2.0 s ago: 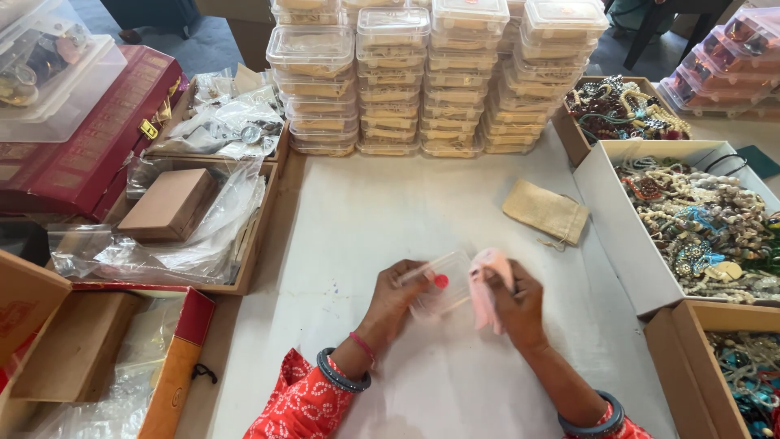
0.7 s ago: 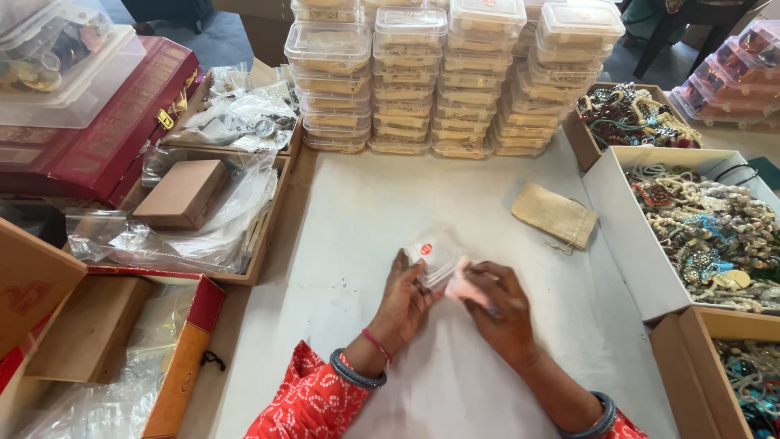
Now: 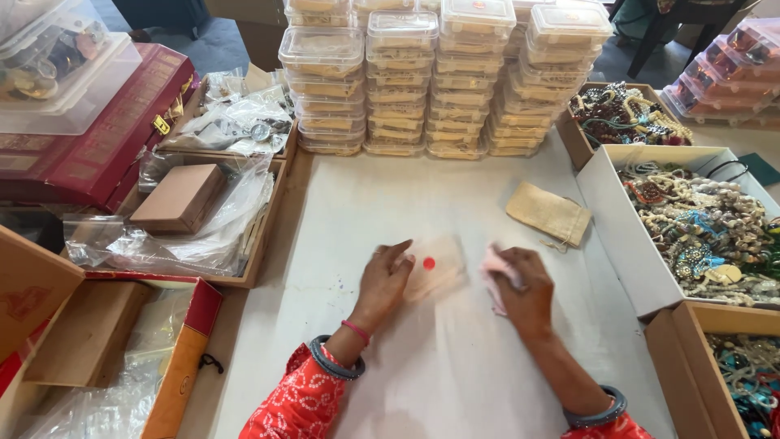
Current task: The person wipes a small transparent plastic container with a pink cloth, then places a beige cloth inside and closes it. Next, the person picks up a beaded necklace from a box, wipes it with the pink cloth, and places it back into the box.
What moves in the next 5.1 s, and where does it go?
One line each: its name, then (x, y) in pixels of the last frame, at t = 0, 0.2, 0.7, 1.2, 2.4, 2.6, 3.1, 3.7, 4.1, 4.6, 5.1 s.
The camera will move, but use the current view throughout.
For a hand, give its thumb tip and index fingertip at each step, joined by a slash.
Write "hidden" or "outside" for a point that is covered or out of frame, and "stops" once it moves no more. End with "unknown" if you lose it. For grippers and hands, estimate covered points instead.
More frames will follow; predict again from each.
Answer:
small clear plastic container with red sticker: (434, 267) (433, 264) (442, 271) (429, 270) (433, 268) (450, 284) (437, 266) (439, 268) (441, 294) (437, 266) (429, 273)
pink cloth: (497, 276) (508, 277) (489, 270) (481, 277) (430, 283) (464, 256) (429, 306) (444, 264) (449, 272) (441, 287) (452, 271)
left hand: (408, 256)/(403, 237) (427, 272)/(411, 231) (434, 300)/(427, 255) (397, 242)/(406, 238) (416, 253)/(427, 264) (436, 263)/(441, 259) (426, 261)/(430, 247) (421, 258)/(433, 267) (436, 268)/(438, 255) (425, 260)/(439, 250) (425, 262)/(429, 240)
right hand: (494, 275)/(497, 255) (508, 264)/(515, 253) (485, 275)/(486, 254) (479, 281)/(478, 258) (434, 294)/(427, 269) (464, 264)/(463, 245) (422, 309)/(419, 281) (451, 280)/(441, 253) (453, 280)/(451, 257) (445, 295)/(430, 280) (448, 286)/(449, 265)

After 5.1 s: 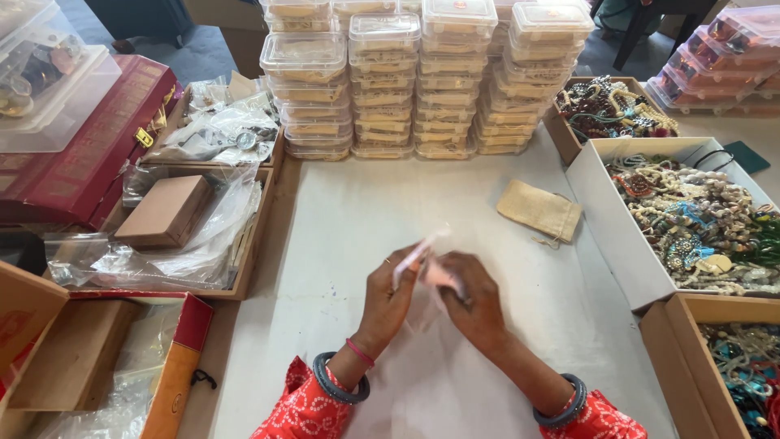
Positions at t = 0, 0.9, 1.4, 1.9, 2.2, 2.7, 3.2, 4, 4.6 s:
small clear plastic container with red sticker: (423, 274) (430, 262) (413, 270) (432, 248) (409, 242) stops
pink cloth: (441, 276) (484, 298) (505, 308) (577, 328) stops
beige cloth pouch: (539, 210) (539, 210) (539, 210) (540, 208) (535, 202) (473, 294) (468, 285) (465, 278) (480, 260)
left hand: (418, 264)/(421, 242) (423, 269)/(429, 241) (384, 225)/(388, 216) (436, 255)/(421, 218) (461, 279)/(458, 240) (467, 288)/(474, 282) (454, 276)/(462, 270) (452, 279)/(450, 255) (401, 237)/(388, 214)
right hand: (442, 287)/(441, 266) (434, 292)/(433, 273) (502, 314)/(498, 299) (559, 225)/(585, 214) (552, 209)/(568, 180) (495, 274)/(502, 233) (478, 285)/(474, 273) (505, 285)/(494, 256) (504, 268)/(507, 246)

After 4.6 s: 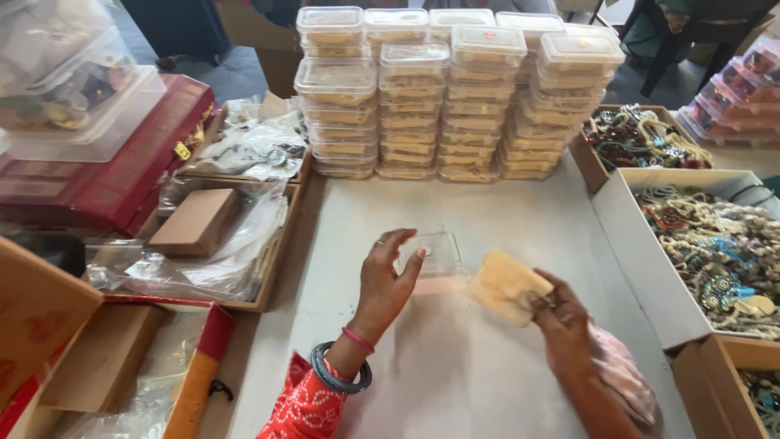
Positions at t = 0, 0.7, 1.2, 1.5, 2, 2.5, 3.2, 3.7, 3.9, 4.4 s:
small clear plastic container with red sticker: (434, 263) (436, 279) (444, 271) (444, 271) (445, 271) (443, 275) (440, 270) (440, 277) (443, 285) (440, 293)
beige cloth pouch: (508, 288) (440, 288) (435, 290) (434, 289) (434, 291) (435, 289) (429, 287) (434, 292) stops
left hand: (427, 258)/(415, 234) (419, 316)/(402, 254) (420, 315)/(418, 276) (422, 306)/(418, 286) (417, 304)/(424, 281) (431, 319)/(438, 295) (433, 320)/(443, 293) (433, 323)/(446, 298) (433, 320)/(434, 301) (405, 305)/(413, 294)
right hand: (529, 297)/(532, 274) (468, 281)/(466, 263) (455, 294)/(454, 273) (456, 298)/(454, 282) (453, 302)/(454, 293) (480, 287)/(484, 280) (465, 300)/(455, 289) (481, 274)/(488, 243) (490, 270)/(480, 273) (470, 296)/(469, 288)

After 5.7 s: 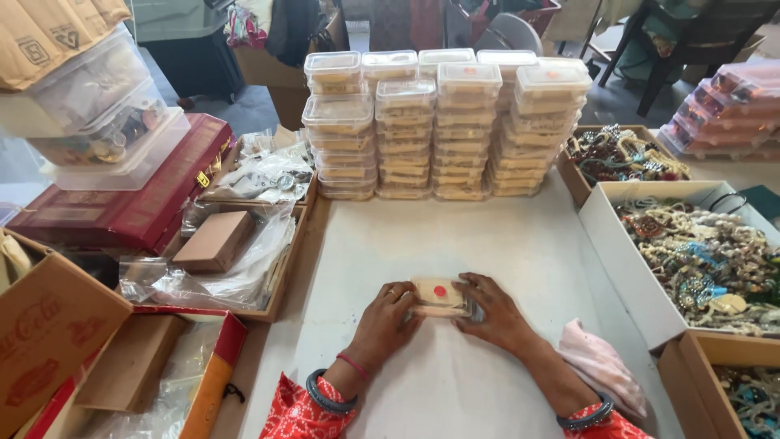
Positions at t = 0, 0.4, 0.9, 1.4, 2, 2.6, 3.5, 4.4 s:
small clear plastic container with red sticker: (440, 296) (442, 297) (445, 290) (447, 293) (443, 293) (441, 282) (582, 38) (566, 45)
beige cloth pouch: (440, 299) (442, 298) (445, 291) (447, 294) (443, 294) (442, 284) (582, 41) (564, 45)
left hand: (419, 316)/(416, 302) (420, 316)/(417, 302) (427, 312)/(416, 287) (430, 316)/(418, 274) (423, 318)/(412, 274) (425, 300)/(406, 262) (457, 317)/(450, 288) (454, 310)/(453, 290)
right hand: (458, 324)/(456, 284) (455, 326)/(455, 282) (456, 316)/(461, 276) (461, 317)/(465, 277) (456, 321)/(462, 278) (470, 292)/(475, 267) (607, 47)/(605, 51) (614, 53)/(608, 67)

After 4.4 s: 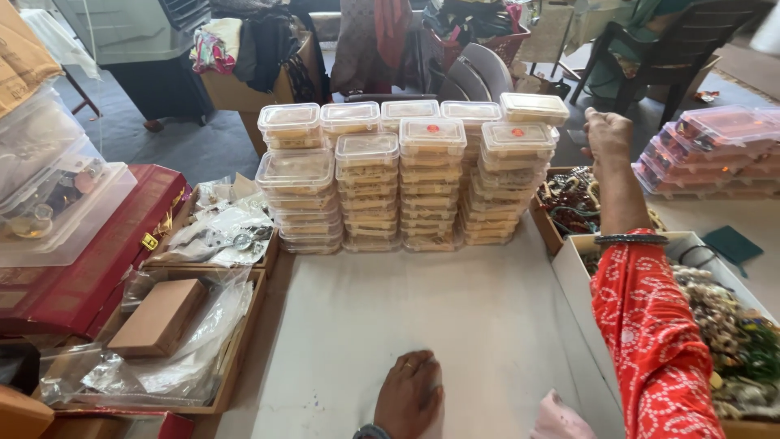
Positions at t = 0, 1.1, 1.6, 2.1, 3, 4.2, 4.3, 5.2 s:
pale beaded necklace: hidden hidden hidden hidden (700, 341) (741, 318) (758, 307) (765, 280)
left hand: (437, 390)/(435, 366) (449, 404)/(449, 378) (444, 406)/(442, 380) (447, 405)/(445, 381) (447, 404)/(445, 379) (442, 400)/(441, 378) stops
right hand: (589, 108)/(584, 120) outside outside outside (699, 361)/(723, 325) (736, 311)/(750, 307) (774, 294)/outside outside

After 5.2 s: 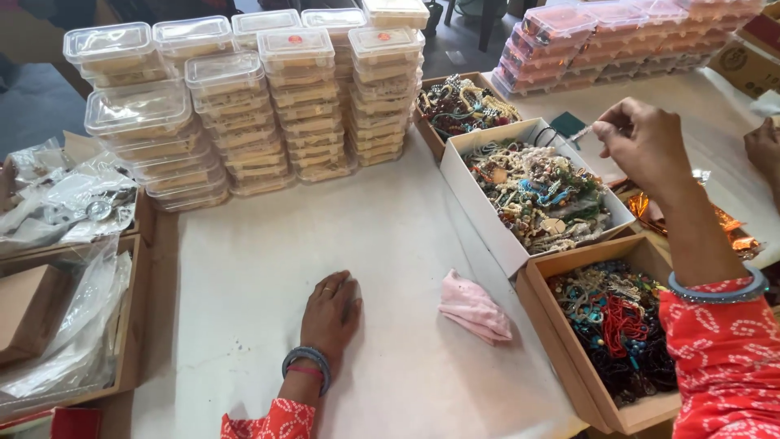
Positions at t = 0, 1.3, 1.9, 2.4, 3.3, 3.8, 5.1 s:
pink cloth: (474, 307) (474, 307) (474, 307) (474, 307) (452, 300) (335, 311) (382, 259)
dark brown beaded necklace: hidden hidden (501, 169) (532, 117) (346, 291) (333, 331) (348, 296)
left hand: (356, 303)/(352, 284) (357, 301)/(354, 282) (355, 300)/(353, 282) (356, 300)/(352, 281) (337, 308)/(330, 292) (336, 339)/(326, 312) (326, 337)/(328, 328)
right hand: (597, 128)/(601, 127) (504, 176)/(508, 158) (503, 172)/(495, 162) (544, 102)/(544, 95) (443, 322)/(447, 280) (350, 315)/(346, 290) (389, 266)/(382, 257)

